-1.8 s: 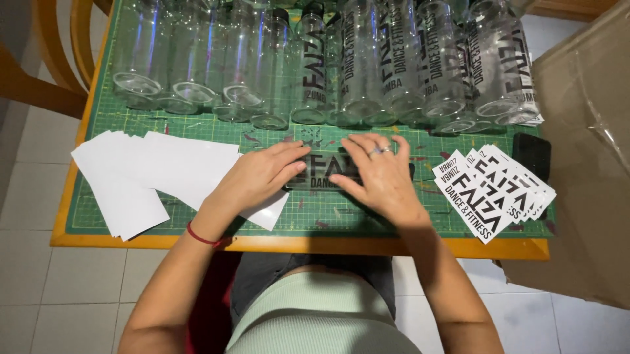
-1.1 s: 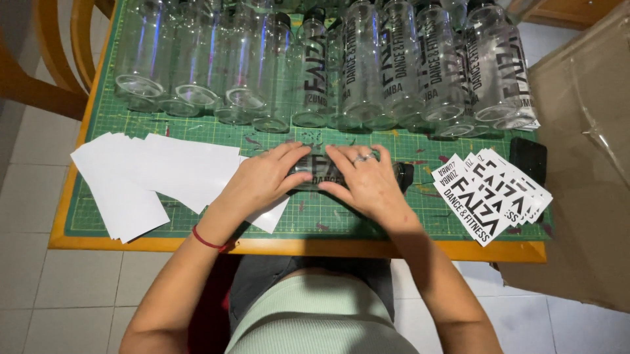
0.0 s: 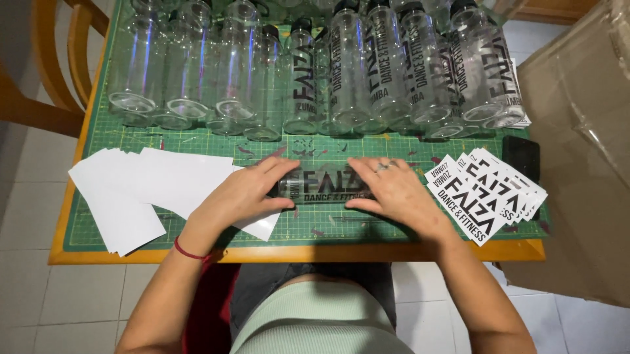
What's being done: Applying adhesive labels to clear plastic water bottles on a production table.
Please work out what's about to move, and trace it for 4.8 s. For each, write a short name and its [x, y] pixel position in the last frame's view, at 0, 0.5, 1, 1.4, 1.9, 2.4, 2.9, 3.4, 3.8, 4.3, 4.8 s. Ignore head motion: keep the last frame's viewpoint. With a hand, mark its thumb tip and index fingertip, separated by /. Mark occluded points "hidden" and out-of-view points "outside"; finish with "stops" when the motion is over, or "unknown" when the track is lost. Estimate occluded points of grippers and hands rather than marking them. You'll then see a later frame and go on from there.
clear labelled water bottle with black cap: [331, 183] [303, 186] [283, 52] [295, 57] [306, 66] stops
left hand: [293, 207]/[296, 166] [249, 239]/[240, 180] [289, 107]/[241, 76] [309, 104]/[264, 75] [335, 115]/[284, 74] [327, 118]/[282, 74] [315, 116]/[275, 78] [291, 164]/[271, 132] [259, 193]/[245, 166] [256, 199]/[244, 173] [264, 202]/[254, 176]
right hand: [348, 206]/[348, 161] [388, 212]/[405, 162] [519, 172]/[550, 156] [516, 159]/[567, 160] [503, 161]/[561, 154] [517, 156]/[562, 156] [548, 187]/[582, 176] [475, 206]/[496, 186] [451, 209]/[474, 188] [459, 202]/[485, 183] [461, 198]/[487, 174]

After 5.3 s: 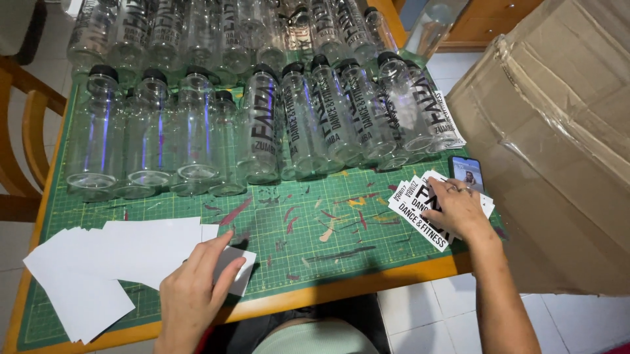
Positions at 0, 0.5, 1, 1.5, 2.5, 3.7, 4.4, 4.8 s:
bunch of white backing sheets: [157, 251] [157, 251] [157, 251] [157, 251] [157, 251] [208, 253] [280, 298] [276, 232]
left hand: [242, 260]/[231, 236] [248, 261]/[239, 236] [248, 264]/[240, 238] [241, 261]/[233, 241] [93, 272]/[60, 265] [188, 255]/[172, 227] [182, 278]/[178, 251] [268, 256]/[255, 217]
right hand: [423, 214]/[429, 181] [426, 206]/[433, 180] [443, 186]/[445, 185] [426, 198]/[432, 193] [273, 281]/[268, 250] [207, 292]/[207, 224] [282, 312]/[252, 296] [292, 236]/[293, 223]

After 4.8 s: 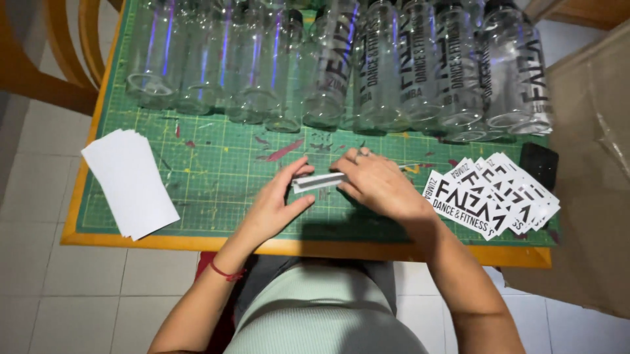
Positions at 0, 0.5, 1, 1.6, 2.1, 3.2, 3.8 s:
bunch of white backing sheets: [325, 181] [378, 169] [359, 166] [331, 186] [342, 193] [345, 191] [348, 190]
left hand: [313, 203]/[307, 160] [348, 182]/[323, 128] [346, 178]/[348, 152] [360, 188]/[345, 179] [360, 188]/[342, 180] [348, 192]/[337, 176] [334, 190]/[333, 171]
right hand: [338, 188]/[341, 175] [386, 174]/[380, 164] [359, 183]/[361, 188] [362, 205]/[371, 181] [361, 190]/[358, 202] [365, 206]/[374, 194] [375, 208]/[382, 185]

